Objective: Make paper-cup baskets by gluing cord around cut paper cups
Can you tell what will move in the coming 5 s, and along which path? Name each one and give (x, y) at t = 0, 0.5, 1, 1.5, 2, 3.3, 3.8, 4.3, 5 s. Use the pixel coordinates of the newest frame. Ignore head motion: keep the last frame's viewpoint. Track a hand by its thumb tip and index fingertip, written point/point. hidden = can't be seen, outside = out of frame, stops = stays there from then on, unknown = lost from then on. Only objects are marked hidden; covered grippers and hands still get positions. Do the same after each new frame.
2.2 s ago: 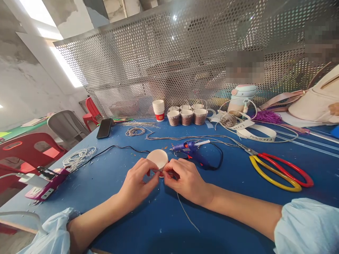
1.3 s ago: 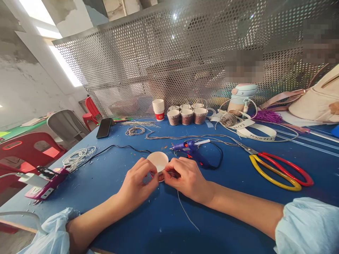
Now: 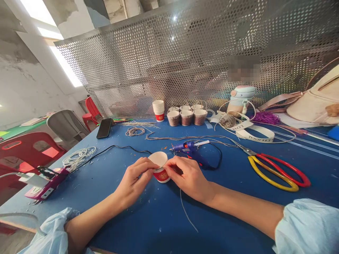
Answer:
short piece of cord: (183, 205) (189, 203) (184, 194) (183, 194) (183, 192) (185, 203) (185, 202) (185, 198) (185, 197)
blue hot glue gun: (188, 149) (188, 149) (188, 149) (187, 148) (202, 156) (191, 192) (193, 191) (196, 185) (198, 182)
right hand: (166, 166)/(166, 171) (164, 172)/(165, 171) (190, 187)/(185, 181) (190, 159)/(190, 152) (195, 164)/(193, 165) (188, 190)/(189, 191) (188, 189)/(190, 190) (189, 184)/(193, 188) (191, 181)/(192, 185)

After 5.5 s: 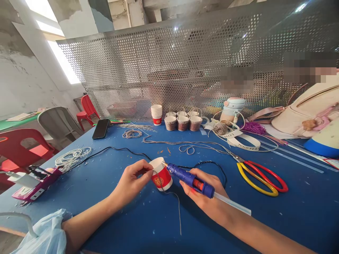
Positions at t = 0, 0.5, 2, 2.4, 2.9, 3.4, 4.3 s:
red and white cut paper cup: (160, 174) (160, 179) (159, 169) (156, 167) (156, 167) (160, 174) (163, 180)
short piece of cord: (179, 200) (176, 203) (175, 201) (174, 200) (173, 201) (179, 215) (180, 216)
blue hot glue gun: (192, 181) (190, 187) (192, 170) (189, 165) stops
left hand: (152, 171)/(152, 177) (153, 170)/(152, 176) (149, 172)/(151, 177) (149, 173)/(153, 178) (153, 177)/(158, 180) (159, 187)/(164, 189) (160, 190)/(164, 196)
right hand: (183, 180)/(186, 185) (182, 187)/(185, 192) (184, 173)/(189, 177) (184, 170)/(192, 171) (185, 188)/(191, 193) (166, 189)/(170, 195) (173, 185)/(174, 193)

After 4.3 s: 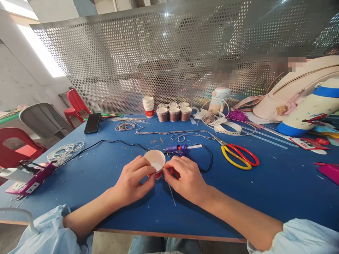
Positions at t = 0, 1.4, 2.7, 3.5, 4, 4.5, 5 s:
red and white cut paper cup: (155, 163) (158, 167) (154, 162) (153, 159) (134, 129) (133, 74) (138, 134)
short piece of cord: (171, 190) (172, 186) (166, 184) (163, 182) (144, 140) (141, 145) (137, 151)
left hand: (153, 171)/(157, 176) (150, 171)/(156, 175) (148, 171)/(154, 170) (149, 170)/(154, 167) (127, 136)/(129, 132) (123, 83)/(121, 77) (127, 136)/(130, 132)
right hand: (164, 167)/(165, 173) (170, 166)/(169, 171) (173, 169)/(171, 176) (178, 171)/(174, 176) (177, 171)/(174, 177) (176, 174)/(175, 182) (190, 162)/(200, 163)

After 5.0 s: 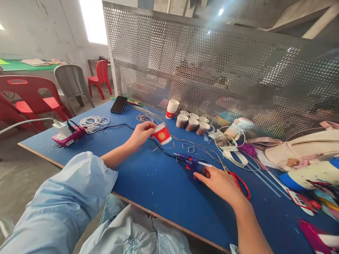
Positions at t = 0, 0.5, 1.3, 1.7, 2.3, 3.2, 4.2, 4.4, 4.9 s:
red and white cut paper cup: (163, 134) (166, 153) (169, 155) (171, 158) (171, 155) (166, 151) (166, 150) (166, 151) (167, 153)
short piece of cord: (158, 147) (158, 161) (168, 167) (165, 171) (164, 168) (163, 169) (165, 165) stops
blue hot glue gun: (192, 164) (189, 162) (189, 156) (189, 156) (189, 156) (188, 164) (183, 166) (186, 166) (188, 163)
left hand: (154, 133)/(157, 130) (158, 151)/(162, 150) (166, 162)/(169, 164) (167, 160)/(167, 165) (165, 158)/(166, 159) (163, 155)/(162, 156) (162, 154)/(163, 157) stops
right hand: (195, 173)/(202, 177) (185, 166)/(185, 164) (178, 163)/(174, 161) (173, 167)/(171, 173) (192, 180)/(199, 189) (185, 170)/(185, 168) (181, 174)/(181, 172) (182, 173)/(182, 173) (183, 170)/(184, 172)

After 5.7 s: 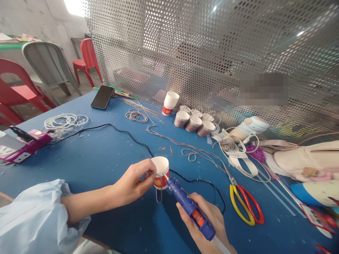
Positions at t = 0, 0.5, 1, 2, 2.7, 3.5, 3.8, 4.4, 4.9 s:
red and white cut paper cup: (160, 173) (161, 178) (161, 184) (161, 176) (161, 181) (161, 179) (158, 171) (160, 174) (161, 177)
blue hot glue gun: (192, 208) (195, 211) (195, 206) (186, 212) (198, 209) (193, 165) (195, 168) stops
left hand: (152, 173)/(152, 179) (154, 173)/(153, 177) (154, 174)/(152, 177) (152, 176)/(152, 179) (152, 176)/(152, 178) (153, 175)/(150, 177) (151, 171)/(150, 174) (155, 179)/(152, 186) (156, 182)/(154, 188)
right hand: (182, 204)/(184, 206) (184, 206)/(186, 207) (185, 203)/(187, 203) (182, 208)/(181, 208) (188, 202)/(189, 206) (189, 167)/(191, 169) (205, 186)/(210, 192) (168, 182)/(165, 191) (171, 186)/(167, 194)

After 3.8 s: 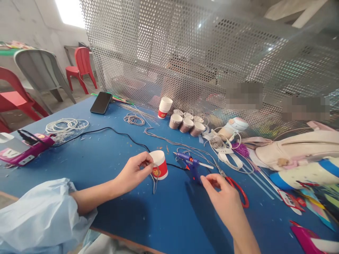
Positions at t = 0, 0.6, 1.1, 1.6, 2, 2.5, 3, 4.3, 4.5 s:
red and white cut paper cup: (158, 165) (160, 168) (161, 169) (161, 171) (161, 173) (161, 176) (161, 177) (161, 166) (160, 166)
short piece of cord: (155, 185) (157, 190) (159, 190) (160, 190) (161, 189) (162, 180) (162, 180) (160, 184) (161, 184)
left hand: (152, 165)/(151, 168) (156, 172)/(154, 178) (157, 174)/(155, 179) (158, 176)/(156, 182) (156, 176)/(155, 181) (154, 176)/(153, 182) (150, 178)/(153, 182) (155, 174)/(153, 173) (154, 172)/(155, 174)
right hand: (199, 176)/(203, 181) (167, 174)/(165, 181) (170, 175)/(167, 182) (172, 174)/(170, 180) (173, 174)/(171, 180) (173, 174)/(171, 179) (173, 174)/(172, 180) (191, 170)/(192, 165) (186, 164)/(188, 165)

